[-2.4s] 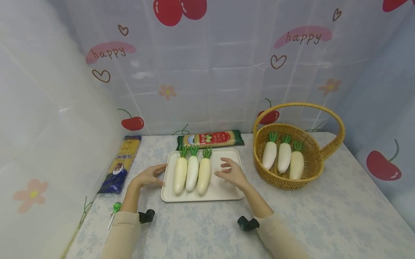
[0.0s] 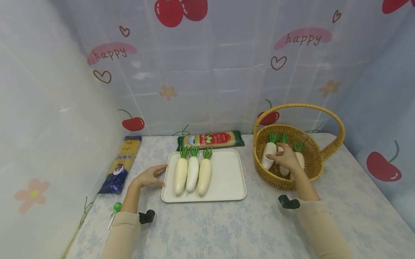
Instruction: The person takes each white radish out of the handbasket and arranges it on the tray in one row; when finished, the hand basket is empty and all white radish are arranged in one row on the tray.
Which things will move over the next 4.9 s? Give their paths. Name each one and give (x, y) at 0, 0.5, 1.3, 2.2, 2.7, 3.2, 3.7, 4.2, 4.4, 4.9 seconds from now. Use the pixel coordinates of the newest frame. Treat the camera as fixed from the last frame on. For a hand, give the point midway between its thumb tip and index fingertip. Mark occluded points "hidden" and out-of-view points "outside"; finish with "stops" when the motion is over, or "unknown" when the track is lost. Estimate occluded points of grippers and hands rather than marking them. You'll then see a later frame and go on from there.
white radish with green leaves: (269, 154) (268, 154) (268, 154) (269, 150) (275, 148) (278, 152) (264, 163) (246, 169) (239, 170) (230, 168)
right hand: (274, 149) (270, 151) (269, 153) (274, 147) (282, 146) (285, 151) (270, 162) (252, 169) (245, 169) (236, 166)

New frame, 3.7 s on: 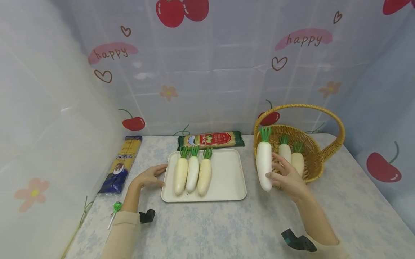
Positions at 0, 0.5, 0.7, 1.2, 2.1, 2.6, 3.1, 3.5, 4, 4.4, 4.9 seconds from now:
white radish with green leaves: (264, 163) (246, 169) (239, 170) (231, 168) (222, 169) (218, 171) stops
right hand: (271, 163) (253, 169) (245, 170) (236, 166) (227, 167) (223, 168) (219, 170) (218, 170) (217, 169) (218, 167) (227, 166)

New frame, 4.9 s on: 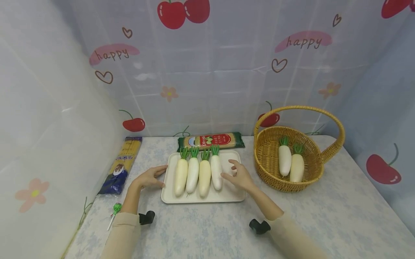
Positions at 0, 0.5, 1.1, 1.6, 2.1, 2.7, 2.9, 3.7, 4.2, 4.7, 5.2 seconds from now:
white radish with green leaves: (285, 159) (285, 159) (285, 159) (285, 159) (283, 159) (277, 159) (277, 159) (281, 156) (285, 156) (283, 158) (274, 165)
right hand: (227, 167) (250, 153) (282, 137) (285, 141) (284, 147) (274, 152) (274, 153) (280, 148) (285, 147) (283, 150) (274, 157)

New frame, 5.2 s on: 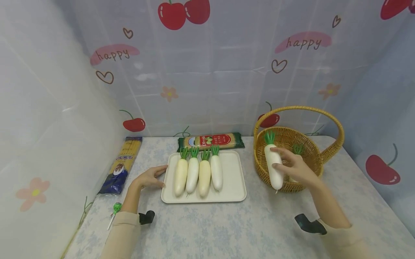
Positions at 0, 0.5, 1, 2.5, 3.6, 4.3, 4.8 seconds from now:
white radish with green leaves: (274, 165) (257, 168) (243, 169) (231, 171) stops
right hand: (274, 157) (256, 160) (241, 162) (229, 164) (230, 164) (232, 165) (233, 167)

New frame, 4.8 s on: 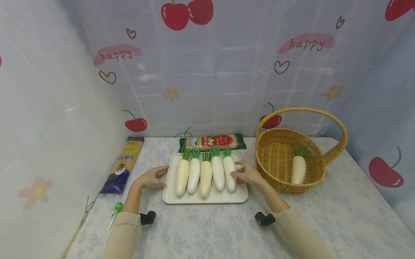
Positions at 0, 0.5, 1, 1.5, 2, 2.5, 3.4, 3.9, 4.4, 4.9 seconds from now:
cream-white radish with green leaves: (299, 168) (299, 168) (299, 168) (299, 168) (299, 168) (298, 169) (295, 167) (293, 163) (295, 154) (285, 163)
right hand: (235, 168) (243, 168) (274, 157) (296, 152) (298, 155) (298, 156) (296, 161) (295, 153) (298, 144) (287, 152)

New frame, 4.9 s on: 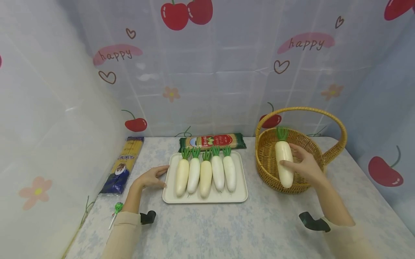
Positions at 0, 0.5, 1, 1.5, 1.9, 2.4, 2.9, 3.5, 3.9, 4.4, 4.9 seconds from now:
cream-white radish with green leaves: (285, 163) (276, 170) (259, 178) (243, 175) (238, 171) (235, 166) (232, 166) (230, 167) (234, 167) (236, 170) (234, 173)
right hand: (287, 152) (277, 159) (260, 167) (245, 165) (239, 161) (238, 156) (234, 157) (233, 158) (238, 159) (241, 162) (237, 166)

